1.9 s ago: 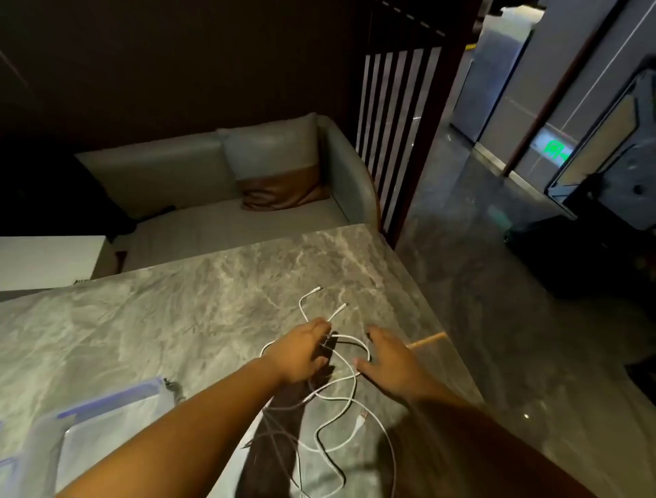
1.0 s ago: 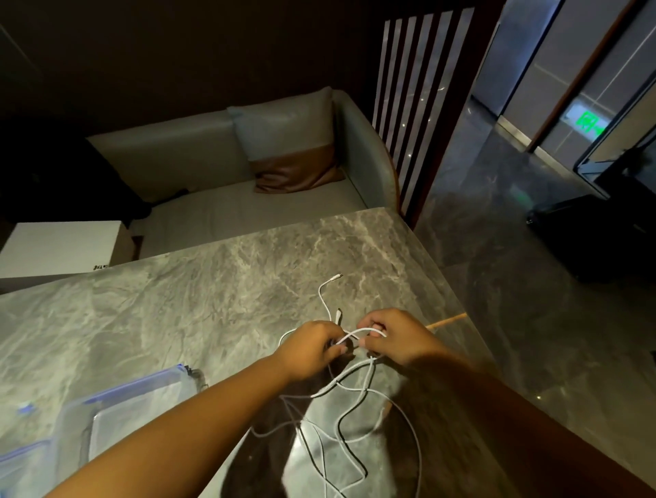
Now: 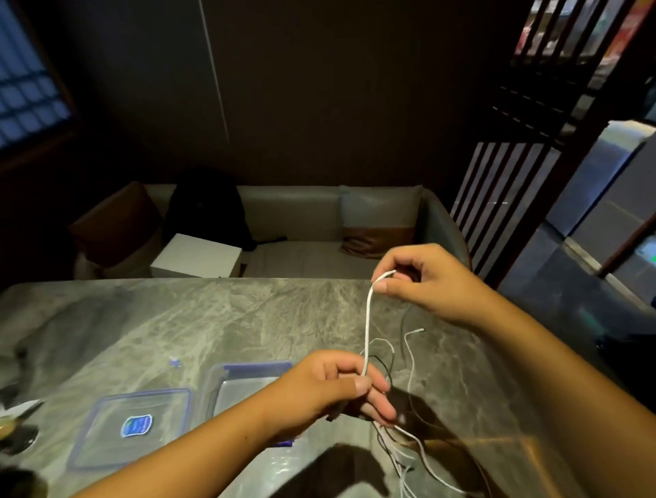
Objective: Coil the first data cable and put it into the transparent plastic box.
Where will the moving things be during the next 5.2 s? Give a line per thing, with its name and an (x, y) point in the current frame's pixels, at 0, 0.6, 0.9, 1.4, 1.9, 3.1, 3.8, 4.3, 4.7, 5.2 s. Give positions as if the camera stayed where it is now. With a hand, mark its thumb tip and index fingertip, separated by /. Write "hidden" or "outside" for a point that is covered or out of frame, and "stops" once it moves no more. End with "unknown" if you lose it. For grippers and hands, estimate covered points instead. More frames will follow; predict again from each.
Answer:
white data cable: (368, 318) (225, 281) (158, 269) (158, 304) (203, 332) (265, 449) (232, 408) (240, 409) (253, 401) (255, 422)
left hand: (368, 378)/(385, 387) (275, 445)/(330, 429) (224, 460)/(304, 432) outside/(309, 479) (195, 417)/(288, 355) outside/(344, 425) (304, 447)/(335, 447) (294, 429)/(318, 441) (285, 411)/(342, 423) (292, 444)/(365, 431)
right hand: (369, 287)/(373, 288) (248, 205)/(250, 206) (221, 170)/(223, 168) (234, 213)/(235, 215) (275, 389)/(242, 411) (282, 387)/(288, 387) (230, 338)/(234, 345) (247, 340)/(251, 349) (251, 334)/(254, 344) (247, 339)/(247, 361)

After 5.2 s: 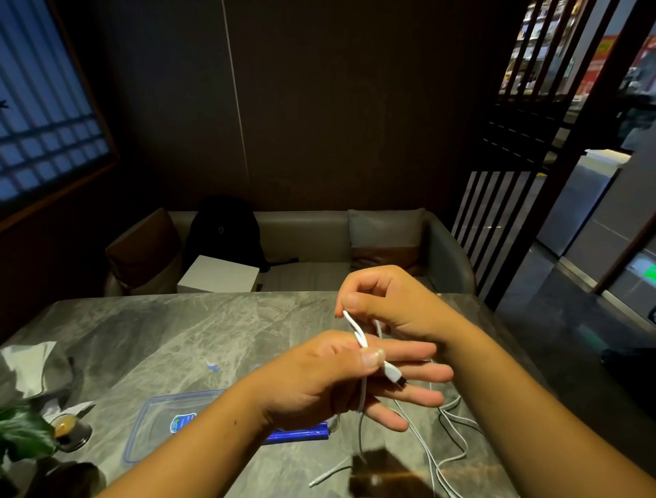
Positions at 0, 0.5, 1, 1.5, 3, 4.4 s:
white data cable: (361, 339) (328, 333) (315, 359) (351, 376) (356, 331) (320, 317)
left hand: (390, 347)/(435, 343) (334, 308)/(371, 293) (322, 318)/(351, 309) (345, 361)/(373, 358) (380, 357)/(406, 368) (333, 317)/(358, 293)
right hand: (337, 296)/(337, 313) (330, 367)/(330, 373) (335, 387)/(348, 404) (405, 301)/(410, 314) (359, 242)/(354, 250) (343, 340)/(338, 327)

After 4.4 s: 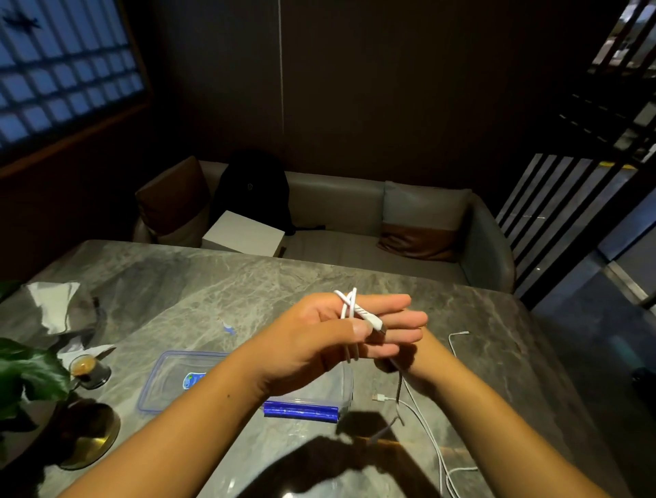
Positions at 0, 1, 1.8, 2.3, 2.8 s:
white data cable: (353, 316) (368, 356) (400, 376) (385, 353) (366, 337)
left hand: (372, 326)/(407, 300) (380, 378)/(412, 361) (419, 403)/(458, 383) (409, 368)/(445, 344) (381, 330)/(408, 311)
right hand: (373, 341)/(371, 328) (404, 327)/(412, 333) (389, 294)/(405, 297) unknown

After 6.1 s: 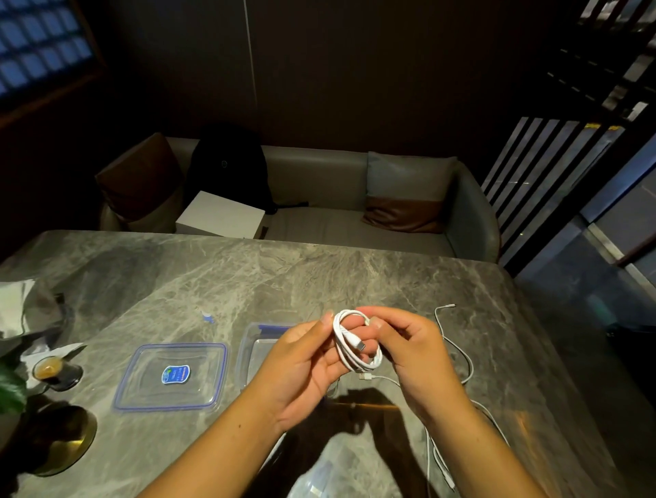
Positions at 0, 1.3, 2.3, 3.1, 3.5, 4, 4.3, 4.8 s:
white data cable: (356, 341) (353, 344) (352, 337) (361, 348) (357, 345) (347, 347) (346, 347) (342, 341)
left hand: (335, 313)/(368, 321) (340, 327)/(347, 331) (338, 319)/(346, 324) (348, 334)/(356, 340) (339, 336)/(351, 326) (334, 327)/(348, 320) (336, 329)/(347, 320) (328, 336)/(336, 325)
right hand: (357, 319)/(350, 322) (386, 316)/(373, 311) (351, 341)/(345, 322) (374, 323)/(374, 329) (383, 320)/(378, 323) (375, 344)/(359, 337) (368, 351)/(352, 348) (364, 346)/(352, 340)

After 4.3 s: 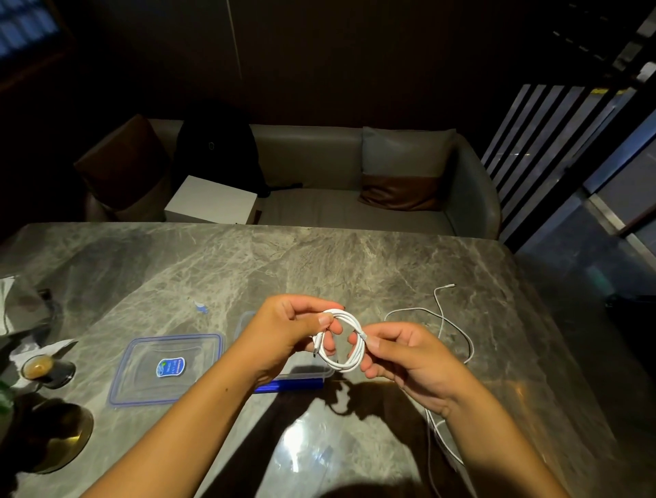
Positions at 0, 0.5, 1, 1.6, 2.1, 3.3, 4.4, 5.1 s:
white data cable: (340, 339) (336, 331) (317, 337) (280, 329) (273, 333) (264, 339) (265, 334) (271, 342)
left hand: (329, 320)/(341, 310) (321, 327)/(330, 315) (306, 339)/(313, 334) (269, 335)/(278, 328) (267, 339)/(267, 340) (255, 340)/(269, 340) (261, 336)/(272, 338) (291, 372)/(274, 339)
right hand: (364, 342)/(346, 340) (360, 336)/(347, 330) (340, 341)/(325, 336) (297, 331)/(292, 327) (285, 328)/(283, 327) (272, 332)/(276, 341) (281, 335)/(295, 331) (282, 376)/(293, 338)

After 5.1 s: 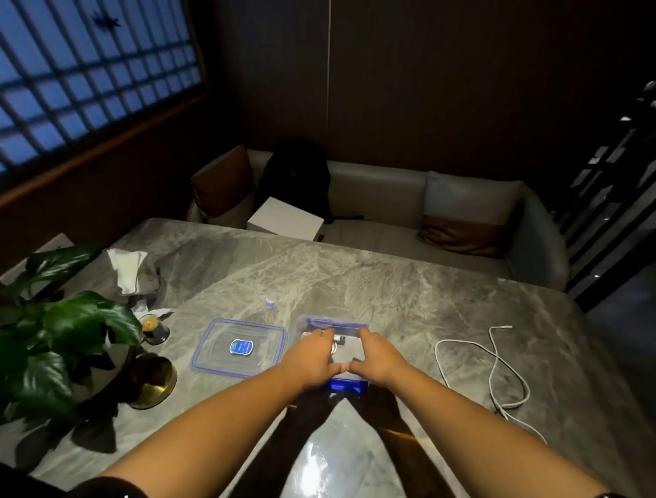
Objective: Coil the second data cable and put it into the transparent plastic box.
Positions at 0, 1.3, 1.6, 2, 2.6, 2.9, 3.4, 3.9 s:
white data cable: (502, 411) (502, 411) (502, 411) (502, 411) (502, 411) (488, 407) (488, 415) (487, 409)
left hand: (348, 365)/(336, 335) (422, 413)/(418, 394) (461, 426)/(453, 409) (476, 428)/(470, 409) (437, 398)/(434, 391) (426, 384)/(425, 377) (426, 385)/(417, 383) (433, 386)/(421, 387)
right hand: (341, 367)/(351, 338) (450, 438)/(457, 416) (497, 457)/(498, 436) (523, 451)/(521, 441) (458, 413)/(460, 402) (441, 393)/(445, 382) (439, 406)/(448, 401) (449, 388)/(455, 391)

